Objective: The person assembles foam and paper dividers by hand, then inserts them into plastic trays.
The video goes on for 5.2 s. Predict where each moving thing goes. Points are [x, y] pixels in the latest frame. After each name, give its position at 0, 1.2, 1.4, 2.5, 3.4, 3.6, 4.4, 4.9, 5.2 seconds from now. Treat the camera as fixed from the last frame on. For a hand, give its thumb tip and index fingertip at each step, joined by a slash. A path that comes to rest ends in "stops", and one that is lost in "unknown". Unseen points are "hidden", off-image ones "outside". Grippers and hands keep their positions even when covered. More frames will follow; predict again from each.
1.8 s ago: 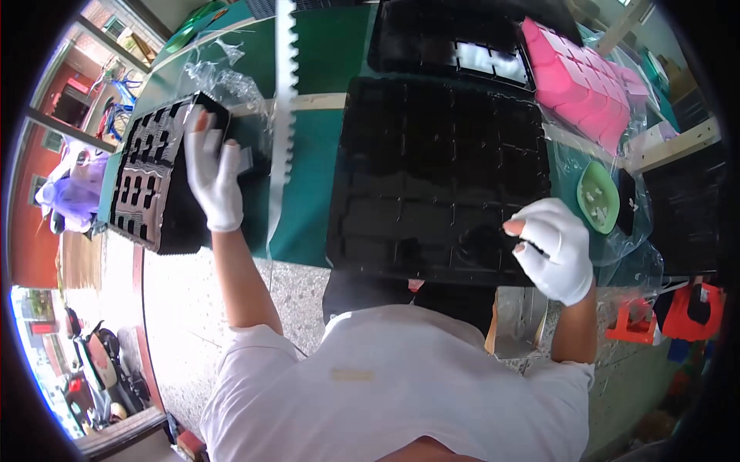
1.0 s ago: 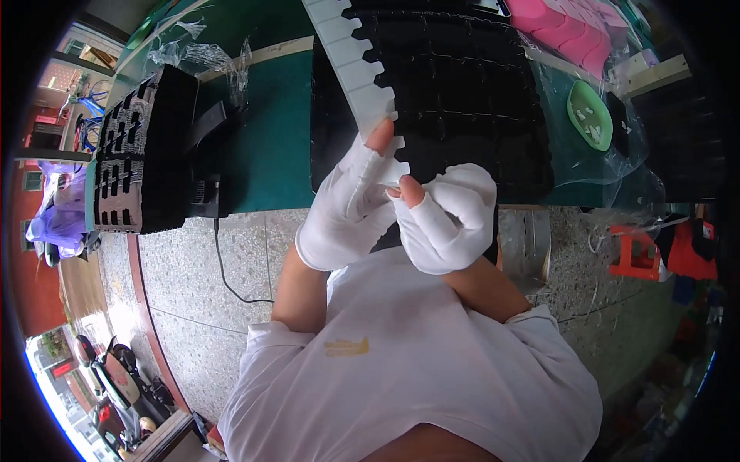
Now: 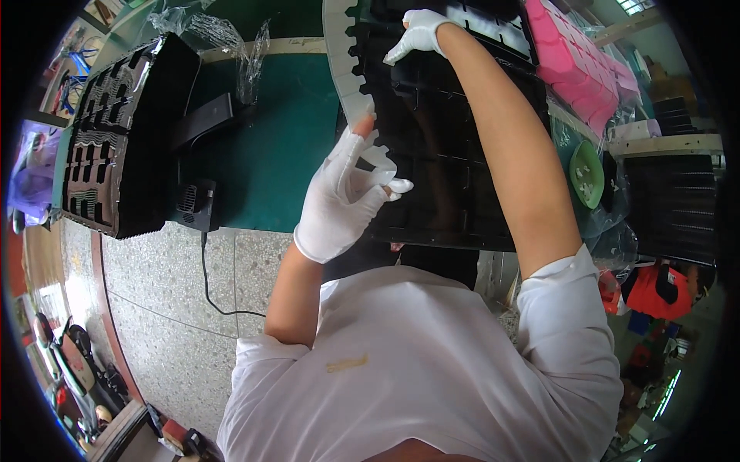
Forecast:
white notched strip of adhesive tabs: [348, 75] [387, 51] [373, 48] [381, 81] [264, 134] [288, 124] [392, 99] [433, 90] [449, 100]
small white adhesive tab: hidden hidden hidden [404, 143] [380, 193] [377, 191] hidden hidden hidden
left hand: [380, 192]/[369, 114] [411, 198]/[387, 127] [399, 204]/[381, 133] [387, 207]/[383, 132] [277, 169]/[251, 127] [291, 163]/[296, 130] [401, 212]/[424, 194] [451, 183]/[466, 172] [457, 193]/[476, 188]
right hand: [393, 54]/[405, 32] [526, 84]/[523, 87] [513, 95]/[515, 97] [396, 171]/[405, 166] [386, 189]/[397, 167] [386, 185]/[400, 161] [418, 219]/[427, 200] [469, 205]/[477, 189] [446, 213]/[468, 207]

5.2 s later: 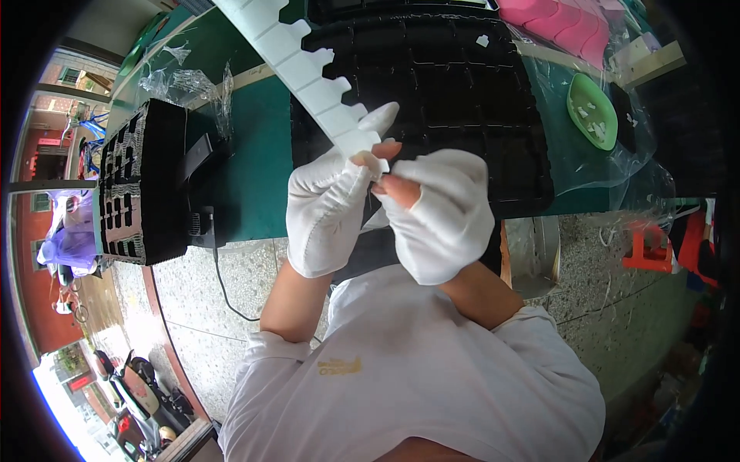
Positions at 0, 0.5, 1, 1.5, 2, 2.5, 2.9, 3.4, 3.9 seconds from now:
white notched strip of adhesive tabs: [306, 81] [251, 101] [127, 168] [245, 91] stops
small white adhesive tab: [380, 167] [497, 175] [506, 169] [506, 169] [506, 169] [506, 169] [505, 174] hidden hidden
left hand: [355, 165]/[386, 153] [290, 163]/[319, 153] [151, 190]/[159, 180] [343, 247]/[333, 198] [359, 232]/[347, 171] [329, 204]/[306, 158] [321, 186]/[316, 170] [322, 189]/[317, 175] [279, 176]/[279, 146]
right hand: [372, 188]/[385, 176] [495, 179]/[505, 172] [518, 158]/[536, 135] [483, 237]/[504, 169] [495, 228]/[505, 162] [513, 175]/[522, 158] [511, 172]/[516, 165] [599, 114]/[603, 108] [355, 226]/[345, 199]

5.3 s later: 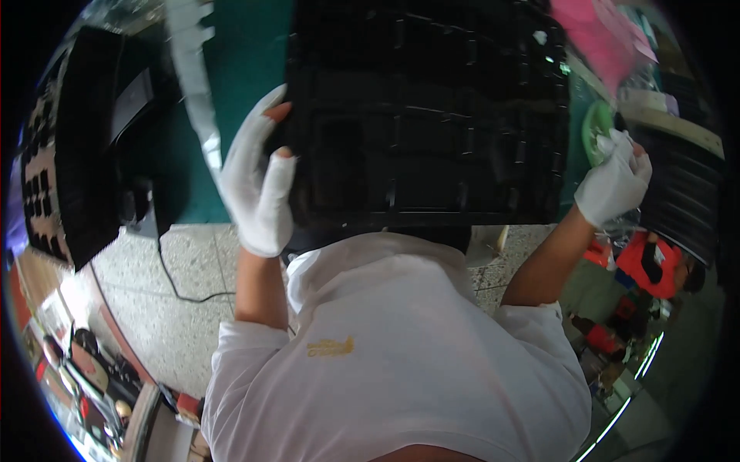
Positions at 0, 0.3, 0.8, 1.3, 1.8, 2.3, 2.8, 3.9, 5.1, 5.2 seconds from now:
left hand: [287, 152]/[277, 106] [276, 158]/[266, 109] [280, 151]/[269, 105] [279, 153]/[273, 105] [274, 152]/[270, 109] [288, 154]/[280, 114] [300, 159]/[287, 122] [281, 150]/[276, 111] [255, 149]/[228, 133] [372, 106]/[347, 80]
right hand: [609, 135]/[608, 129] [612, 112]/[615, 114] [532, 23]/[545, 18] [529, 34]/[536, 34] [609, 88]/[610, 89] outside outside [634, 139]/[633, 131] outside outside

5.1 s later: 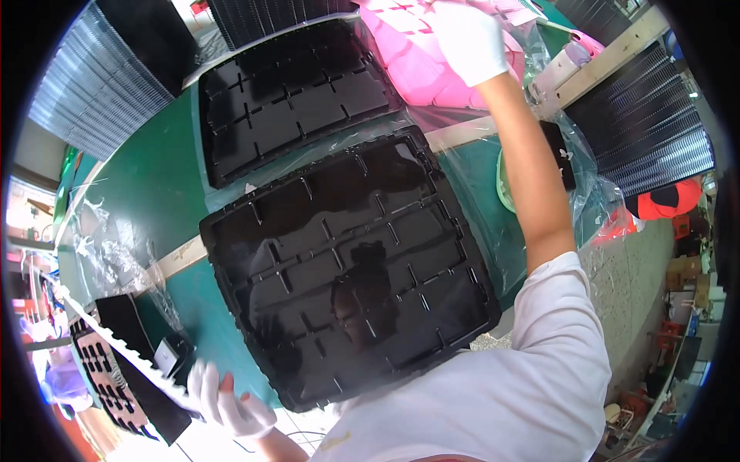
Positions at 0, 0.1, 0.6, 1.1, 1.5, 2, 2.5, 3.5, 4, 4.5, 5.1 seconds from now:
pink foam sheet with cross slots: [434, 40] [434, 40] [448, 41] [447, 39] [460, 34] [506, 30] [365, 157] [348, 278] stops
left hand: [242, 387]/[228, 376] [274, 362]/[260, 345] [354, 312]/[348, 302] [418, 70]/[417, 40] [417, 59]/[430, 45] [415, 1]/[407, 17] [243, 207]/[258, 195] [261, 322]/[257, 327] [260, 324]/[256, 328] [264, 330]/[243, 320] [313, 269]/[271, 215]
right hand: [424, 25]/[432, 19] [428, 39]/[435, 34] [440, 41]/[444, 42] [439, 30]/[437, 30] [425, 35]/[419, 35] [446, 6]/[448, 8] [528, 151]/[500, 111] [454, 232]/[466, 186] [452, 233]/[461, 191] [465, 228]/[481, 186] [381, 233]/[392, 163]

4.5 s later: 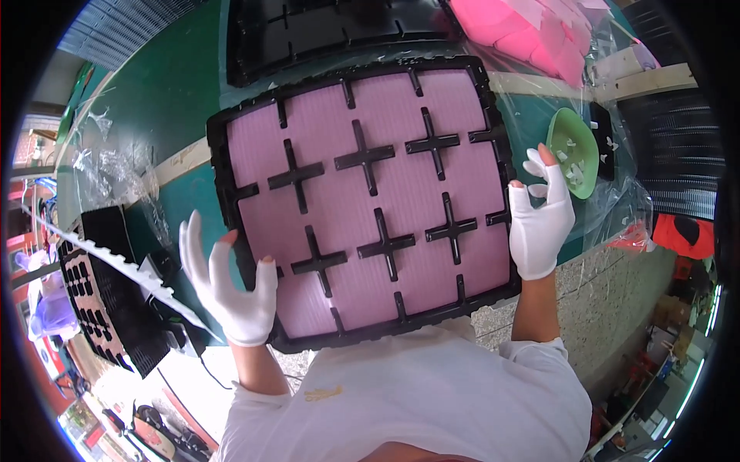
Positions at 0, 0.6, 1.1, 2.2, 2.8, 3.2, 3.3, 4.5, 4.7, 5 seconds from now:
left hand: [260, 256]/[238, 242] [329, 190]/[290, 120] [321, 174]/[289, 123] [281, 180]/[255, 135] [335, 159]/[368, 101] [341, 175]/[371, 126] [365, 164]/[391, 111] [435, 155]/[435, 99] [418, 153]/[427, 102] [310, 180]/[317, 125]
right hand: [509, 179]/[536, 138] [415, 162]/[442, 89] [406, 142]/[432, 81] [465, 90]/[437, 90] [409, 171]/[383, 119] [445, 269]/[433, 173] [452, 276]/[443, 179] [494, 319]/[488, 252] [418, 349]/[398, 273] [405, 367]/[368, 282]

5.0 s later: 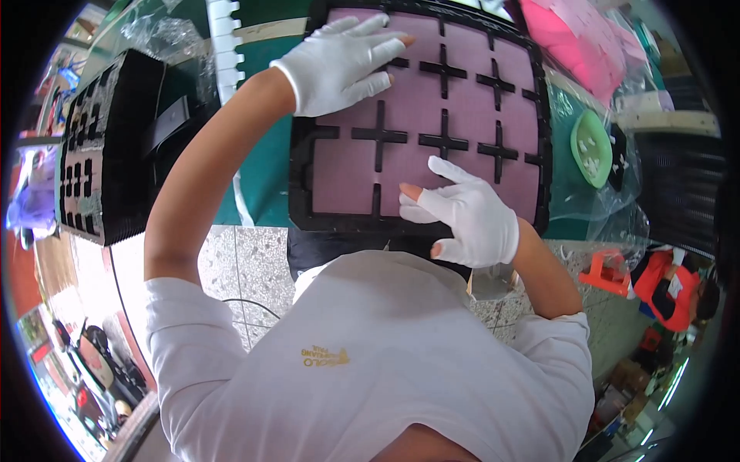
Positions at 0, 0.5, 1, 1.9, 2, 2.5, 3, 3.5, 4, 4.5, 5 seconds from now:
pink foam sheet with cross slots: [575, 44] [575, 44] [575, 44] [575, 44] [575, 44] [575, 44] [575, 44] [573, 9] [577, 10] [569, 10] [569, 12]
left hand: [383, 71]/[405, 33] [385, 66]/[388, 44] [375, 101]/[382, 43] [374, 82]/[386, 29] [373, 99]/[386, 39] [366, 103]/[378, 49] [375, 93]/[381, 42] stops
right hand: [430, 265]/[410, 172] [355, 159]/[348, 94] [342, 166]/[330, 170] [372, 178]/[384, 83] [360, 206]/[372, 115] [331, 256]/[332, 170] [564, 25]/[568, 30] [575, 53]/[575, 56] [547, 46]/[554, 36] [591, 25]/[583, 27] [596, 34]/[599, 31]

